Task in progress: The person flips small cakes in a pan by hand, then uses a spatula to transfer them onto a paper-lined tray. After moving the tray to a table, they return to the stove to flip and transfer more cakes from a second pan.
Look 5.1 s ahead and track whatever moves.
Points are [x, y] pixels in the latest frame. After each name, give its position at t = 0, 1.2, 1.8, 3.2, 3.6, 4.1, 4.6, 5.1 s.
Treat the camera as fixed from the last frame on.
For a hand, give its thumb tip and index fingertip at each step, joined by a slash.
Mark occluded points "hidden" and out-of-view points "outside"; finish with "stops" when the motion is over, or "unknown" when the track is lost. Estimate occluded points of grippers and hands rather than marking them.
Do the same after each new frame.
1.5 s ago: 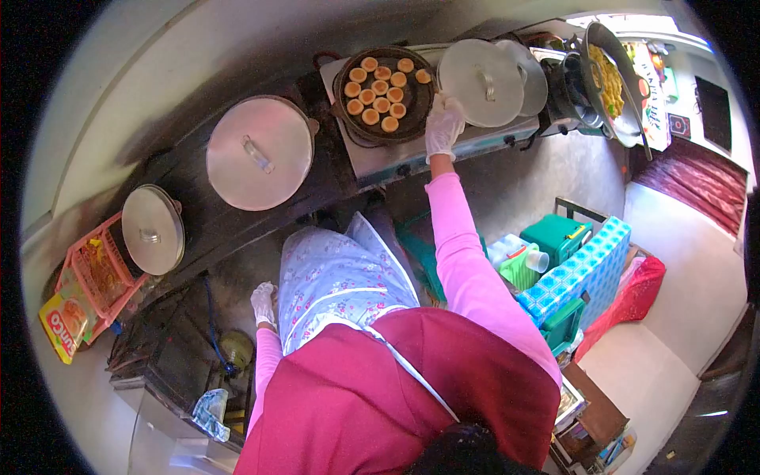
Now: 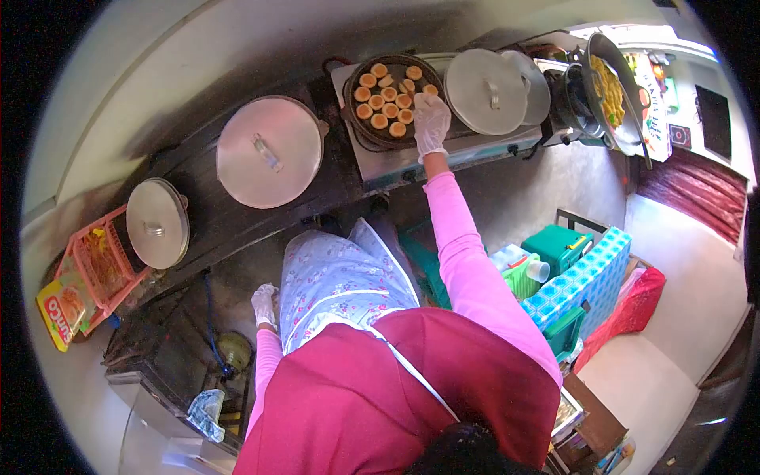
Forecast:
small metal spatula: [407, 90] [407, 104] [426, 91] [393, 109] [409, 134] [413, 138] [429, 125] [236, 156]
left hand: [270, 285]/[273, 283] [270, 285]/[274, 284] [271, 286]/[273, 285] [273, 282]/[275, 279] [261, 280]/[264, 281] [288, 305]/[292, 305] [288, 316]/[289, 317] [223, 299]/[224, 299]
right hand: [420, 97]/[418, 103] [414, 111]/[417, 111] [435, 94]/[434, 96] [410, 122]/[410, 128] [422, 144]/[423, 143] [428, 147]/[428, 145] [438, 132]/[442, 135] [248, 169]/[268, 164]

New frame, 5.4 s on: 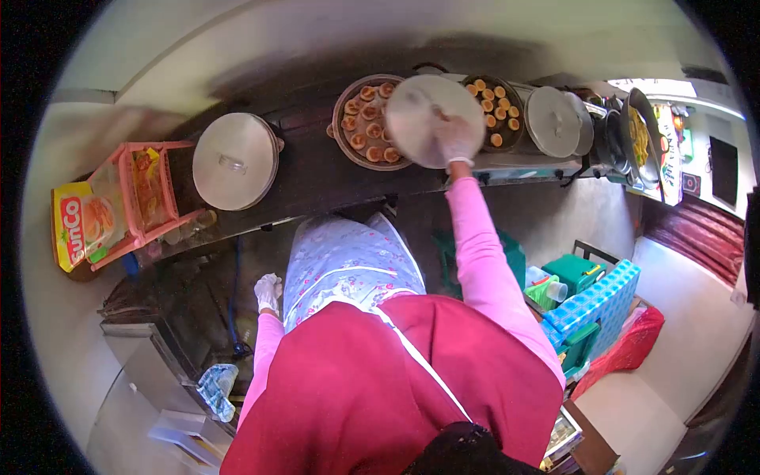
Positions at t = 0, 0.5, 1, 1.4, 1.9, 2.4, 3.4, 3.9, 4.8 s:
large aluminium pot lid: [435, 120] [464, 114] [465, 104] stops
small metal spatula: [441, 114] [469, 113] [402, 147] [394, 142] [389, 144] [390, 147] [397, 149] [372, 117] [389, 115]
left hand: [273, 272]/[277, 274] [272, 268]/[275, 268] [272, 259]/[276, 263] [270, 264]/[271, 267] [268, 262]/[268, 263] [271, 252]/[269, 252] [268, 238]/[265, 237] [270, 256]/[269, 258] [270, 252]/[268, 254]
right hand: [436, 123]/[443, 124] [462, 127]/[469, 115] [411, 157]/[406, 159] [405, 157]/[404, 155] [397, 160]/[396, 160] [390, 170]/[392, 169] [401, 168]/[399, 165] [380, 129]/[391, 124] [393, 128]/[399, 120]

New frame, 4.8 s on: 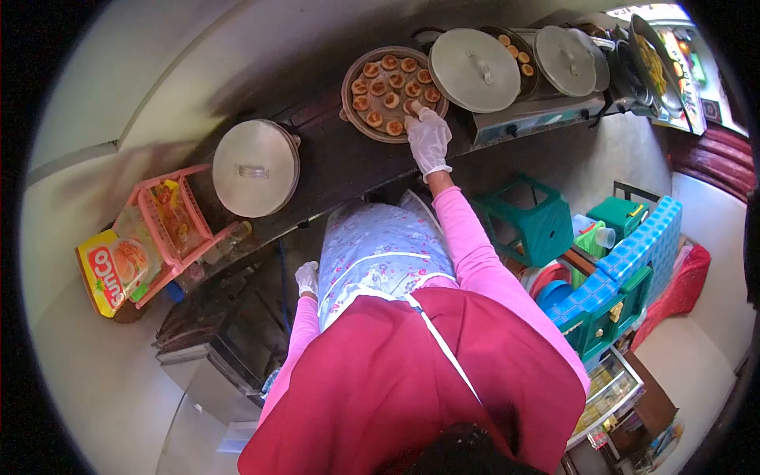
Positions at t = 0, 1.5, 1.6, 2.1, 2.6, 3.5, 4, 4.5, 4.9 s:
small metal spatula: [405, 107] [379, 86] [381, 90] [409, 83] [389, 78] [399, 87] [394, 68] [385, 73] [384, 81]
right hand: [413, 119]/[417, 109] [393, 101]/[397, 95] [388, 106]/[395, 97] [419, 96]/[425, 91] [405, 94]/[410, 85] [411, 97]/[416, 93] [407, 81]/[412, 75] [396, 88]/[401, 79] [393, 89]/[393, 86]

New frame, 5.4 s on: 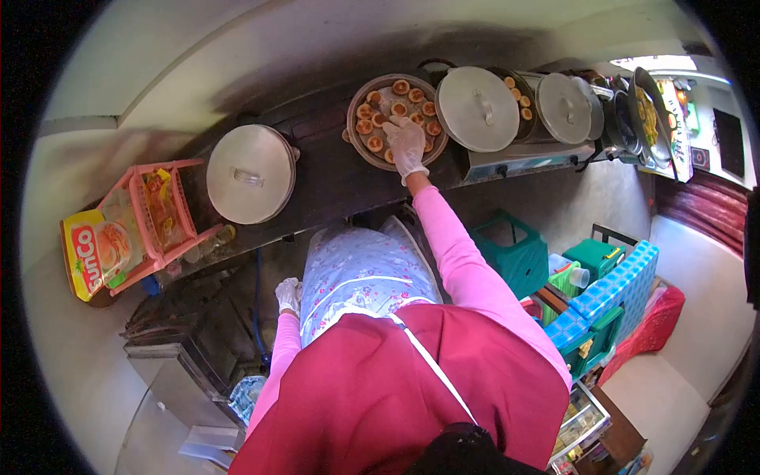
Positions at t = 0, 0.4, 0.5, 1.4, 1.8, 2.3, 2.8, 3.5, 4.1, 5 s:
small metal spatula: [380, 113] [388, 119] [386, 116] [385, 136] [379, 155] [379, 156] [412, 161] [414, 161] [393, 161] [426, 161]
right hand: [388, 127]/[393, 118] [394, 134]/[399, 128] [393, 129]/[399, 124] [398, 152]/[402, 149] [393, 168]/[396, 160] [394, 173]/[398, 165] [422, 174]/[426, 166] [420, 171]/[421, 169] [407, 173]/[409, 167] [434, 176]/[437, 170]

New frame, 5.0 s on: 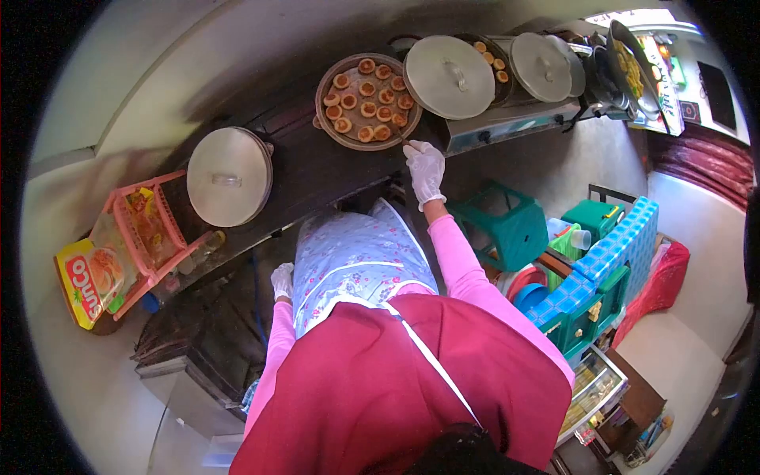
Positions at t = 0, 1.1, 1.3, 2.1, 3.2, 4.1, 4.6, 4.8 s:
small metal spatula: [399, 134] [412, 122] [397, 135] [396, 138] [413, 100] [402, 104] [392, 115] [388, 114]
right hand: [409, 149]/[412, 142] [423, 136]/[426, 131] [412, 145]/[412, 141] [412, 148]/[412, 144] [419, 119]/[423, 114] [408, 111]/[412, 109] [402, 120]/[403, 116] [397, 121]/[397, 117]

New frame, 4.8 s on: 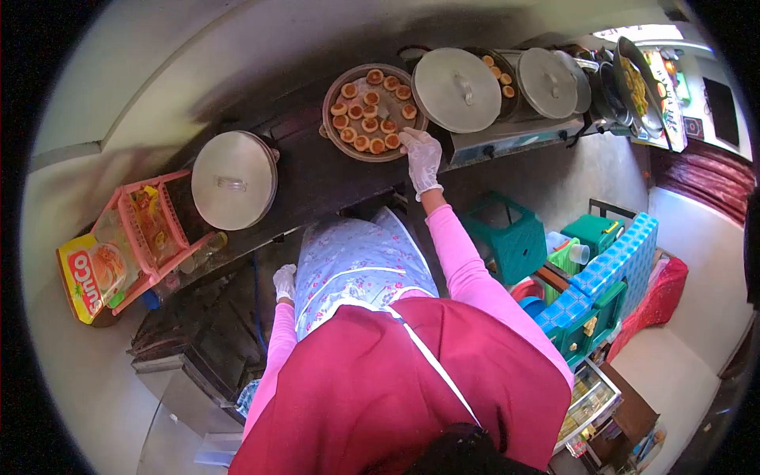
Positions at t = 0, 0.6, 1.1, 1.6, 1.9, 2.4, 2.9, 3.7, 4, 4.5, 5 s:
small metal spatula: [394, 127] [391, 128] [411, 113] [396, 94] [390, 100] [406, 100] [413, 111] [398, 103] [394, 95] [388, 84] [382, 96]
right hand: [403, 135]/[404, 130] [398, 140]/[404, 132] [416, 116]/[417, 117] [403, 111]/[408, 103] [392, 113]/[395, 107] [410, 113]/[416, 109] [416, 120]/[420, 117] [407, 107]/[407, 109] [403, 105]/[402, 96] [393, 92]/[397, 86] [386, 101]/[387, 97]

